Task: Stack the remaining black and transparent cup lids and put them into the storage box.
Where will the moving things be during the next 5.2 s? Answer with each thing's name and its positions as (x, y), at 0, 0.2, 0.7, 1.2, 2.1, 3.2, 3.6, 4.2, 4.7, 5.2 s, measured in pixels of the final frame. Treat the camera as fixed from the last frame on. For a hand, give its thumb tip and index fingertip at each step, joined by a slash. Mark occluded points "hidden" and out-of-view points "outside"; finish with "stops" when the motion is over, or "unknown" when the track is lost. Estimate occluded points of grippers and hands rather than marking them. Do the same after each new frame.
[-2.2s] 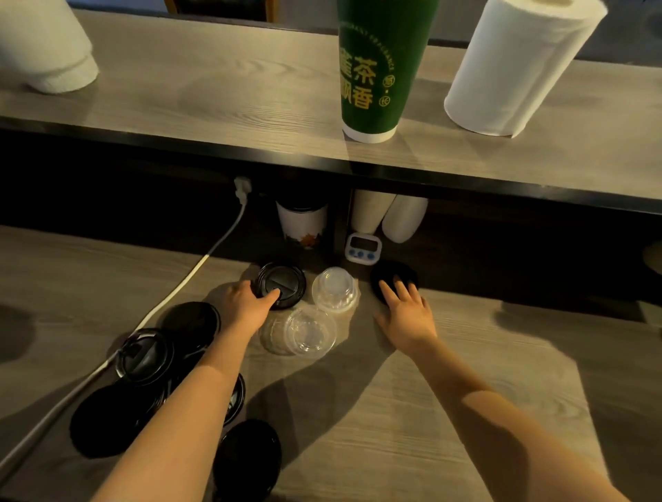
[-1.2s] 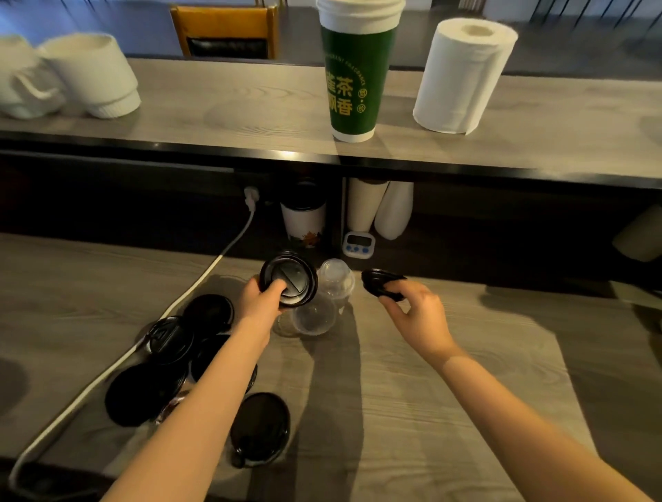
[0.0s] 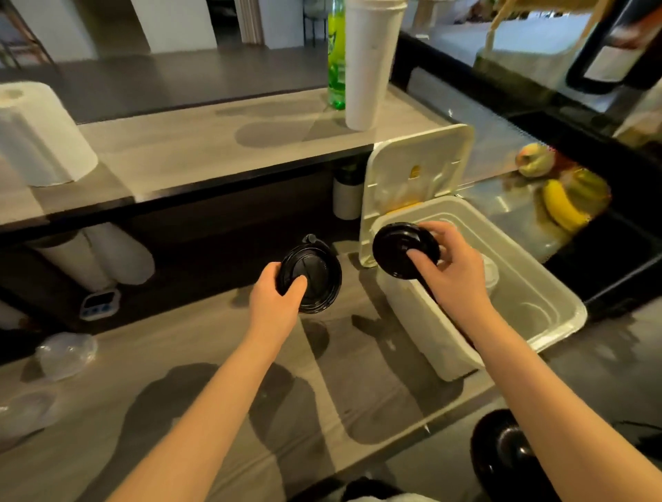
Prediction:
black cup lid: (310, 276) (353, 263) (366, 261) (369, 260) (480, 278) (474, 324) (472, 323) (475, 323) (469, 322) (469, 322)
black cup lid: (404, 249) (442, 237) (419, 270) (420, 274) hidden (423, 272) stops
left hand: (303, 274)/(300, 264) (344, 262)/(342, 259) (356, 258)/(354, 255) (360, 258)/(356, 253) (464, 305)/(463, 269) (448, 311)/(425, 278) (456, 314)/(437, 299) (464, 322)/(438, 304) (415, 273)/(398, 255) (238, 371)/(213, 351)
right hand: (409, 252)/(415, 227) (447, 234)/(449, 211) (412, 257)/(413, 247) (421, 283)/(408, 256) (485, 275)/(473, 265) (465, 314)/(502, 313) (469, 318)/(491, 319) (469, 317)/(493, 317) (442, 263)/(443, 249) (271, 329)/(264, 303)

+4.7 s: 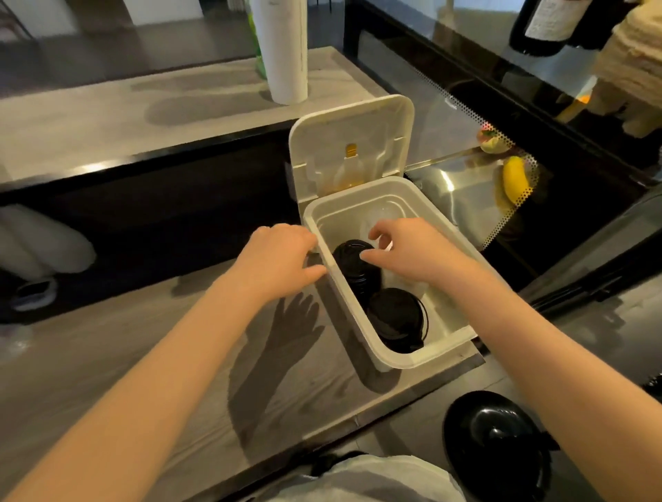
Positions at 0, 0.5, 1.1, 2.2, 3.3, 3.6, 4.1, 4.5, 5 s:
black cup lid with stopper: hidden outside outside outside (98, 354) (269, 273) (398, 293) (399, 311) (398, 311)
black cup lid: hidden outside outside outside (38, 400) (191, 321) (314, 277) (324, 270) (357, 225)
left hand: (329, 263)/(318, 243) (132, 366)/(113, 345) outside outside (36, 336)/(73, 339) (176, 296)/(192, 282) (305, 263)/(306, 246) (313, 252)/(314, 240) (344, 213)/(338, 198)
right hand: (358, 251)/(368, 235) (166, 324)/(169, 295) outside outside (110, 350)/(99, 312) (285, 271)/(284, 239) (402, 284)/(401, 263) (401, 300)/(404, 281) (367, 220)/(367, 210)

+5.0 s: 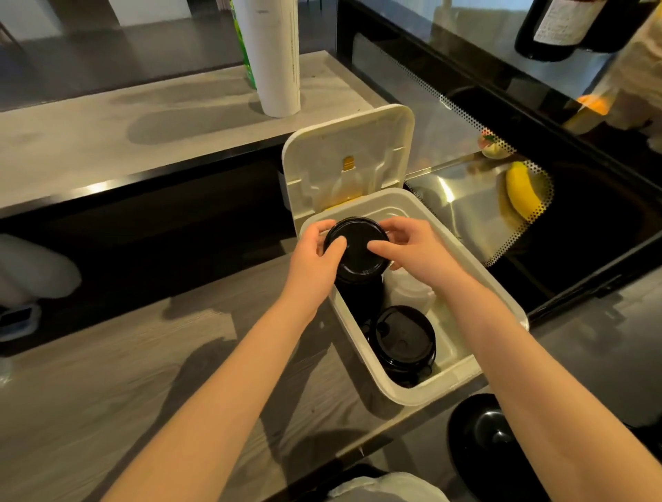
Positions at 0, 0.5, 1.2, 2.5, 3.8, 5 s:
black cup lid: (357, 249) (357, 278) stops
left hand: (342, 235)/(335, 218) (321, 266)/(304, 247) (296, 264)/(284, 245) outside outside outside
right hand: (367, 241)/(366, 230) (356, 262)/(363, 249) (329, 253)/(327, 227) outside outside outside

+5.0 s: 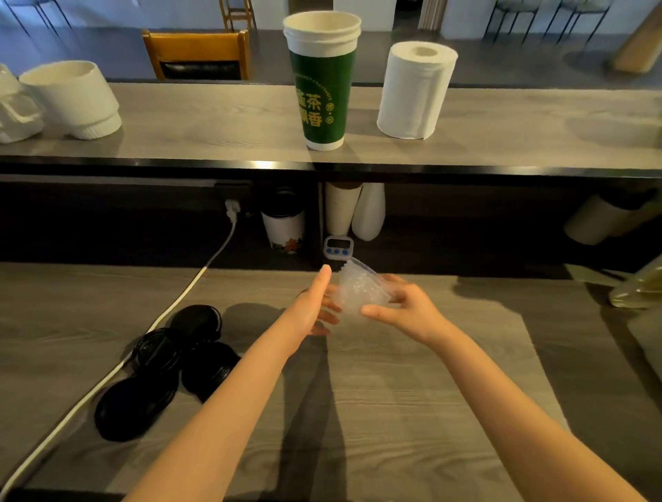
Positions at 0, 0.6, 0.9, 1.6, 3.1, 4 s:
transparent cup lid: (350, 295) (583, 298) outside outside hidden hidden
transparent domed cup lid: (363, 288) (572, 298) outside outside hidden hidden
black cup lid: (210, 370) (210, 370) (210, 370) (210, 370) (210, 370) (238, 374)
black cup lid: (125, 410) (125, 410) (125, 410) (125, 410) (125, 410) (163, 393)
left hand: (329, 266)/(346, 288) (622, 295)/(562, 273) outside outside (241, 363)/(222, 339) (182, 409)/(153, 372)
right hand: (356, 313)/(360, 303) (626, 305)/(614, 278) outside outside (304, 374)/(293, 340) (231, 410)/(223, 373)

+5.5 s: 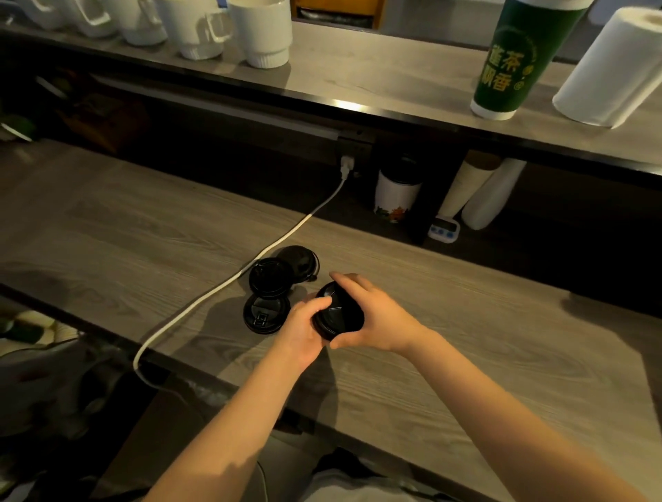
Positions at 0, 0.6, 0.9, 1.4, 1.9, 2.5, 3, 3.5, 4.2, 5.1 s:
black cup lid: (338, 312) (319, 319) (327, 276) (314, 290) (316, 282) (374, 289) (342, 292) (234, 270) (224, 292) (266, 309)
black cup lid: (335, 315) (318, 319) (326, 275) (312, 289) (314, 280) (377, 288) (342, 291) (232, 269) (222, 291) (263, 308)
black cup lid: (271, 277) (265, 282) (288, 296) (309, 298) (315, 285) (373, 291) (341, 294) (235, 272) (225, 294) (267, 311)
black cup lid: hidden hidden (270, 276) (270, 276) (270, 276) (270, 276) (270, 276) (270, 276) (280, 270) (267, 304)
left hand: (328, 297)/(341, 293) (261, 286)/(249, 275) (283, 293)/(278, 281) (294, 284)/(309, 276) (306, 285)/(307, 260) (366, 300)/(366, 277) (331, 299)/(328, 278) (228, 276)/(222, 266) (220, 292)/(206, 294) (255, 309)/(259, 302)
right hand: (326, 344)/(331, 270) (312, 342)/(309, 296) (311, 297)/(327, 257) (305, 321)/(302, 263) (326, 275)/(327, 252) (384, 291)/(386, 261) (354, 293)/(353, 267) (276, 301)/(269, 261) (274, 292)/(279, 254) (286, 319)/(274, 275)

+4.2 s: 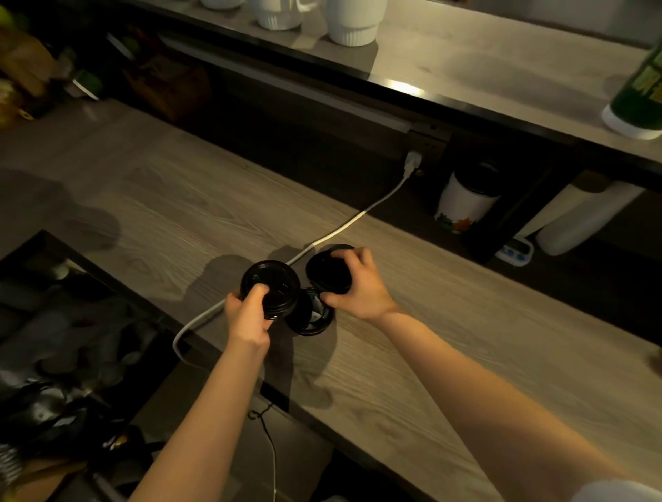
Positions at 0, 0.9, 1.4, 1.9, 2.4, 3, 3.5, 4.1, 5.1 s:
black cup lid: (270, 288) (313, 314) (258, 293) (316, 303) (348, 312) (332, 281) (289, 263) (331, 260) outside
black cup lid: (270, 289) (313, 315) (258, 294) (316, 304) (348, 312) (332, 281) (289, 263) (331, 260) outside
black cup lid: (270, 290) (313, 316) (258, 295) (316, 305) (348, 313) (332, 283) (289, 264) (330, 261) outside
black cup lid: (330, 272) (313, 308) (258, 288) (316, 300) (347, 310) (332, 279) (289, 262) (330, 258) outside
black cup lid: (309, 313) (303, 313) (301, 313) (342, 275) (348, 306) (333, 276) (289, 259) (331, 256) outside
black cup lid with stopper: (345, 261) (345, 261) (345, 261) (345, 261) (345, 261) (340, 262) (336, 262) (390, 263) outside
left hand: (266, 288)/(251, 286) (302, 314)/(304, 304) (249, 292)/(239, 289) (309, 298)/(305, 282) (331, 300)/(341, 284) (326, 279)/(323, 267) (285, 258)/(278, 255) (328, 255)/(321, 246) outside
right hand: (322, 296)/(331, 256) (336, 334)/(327, 282) (300, 336)/(291, 290) (329, 301)/(344, 251) (341, 337)/(339, 286) (343, 302)/(338, 255) (332, 285)/(333, 237) (376, 283)/(391, 236) outside

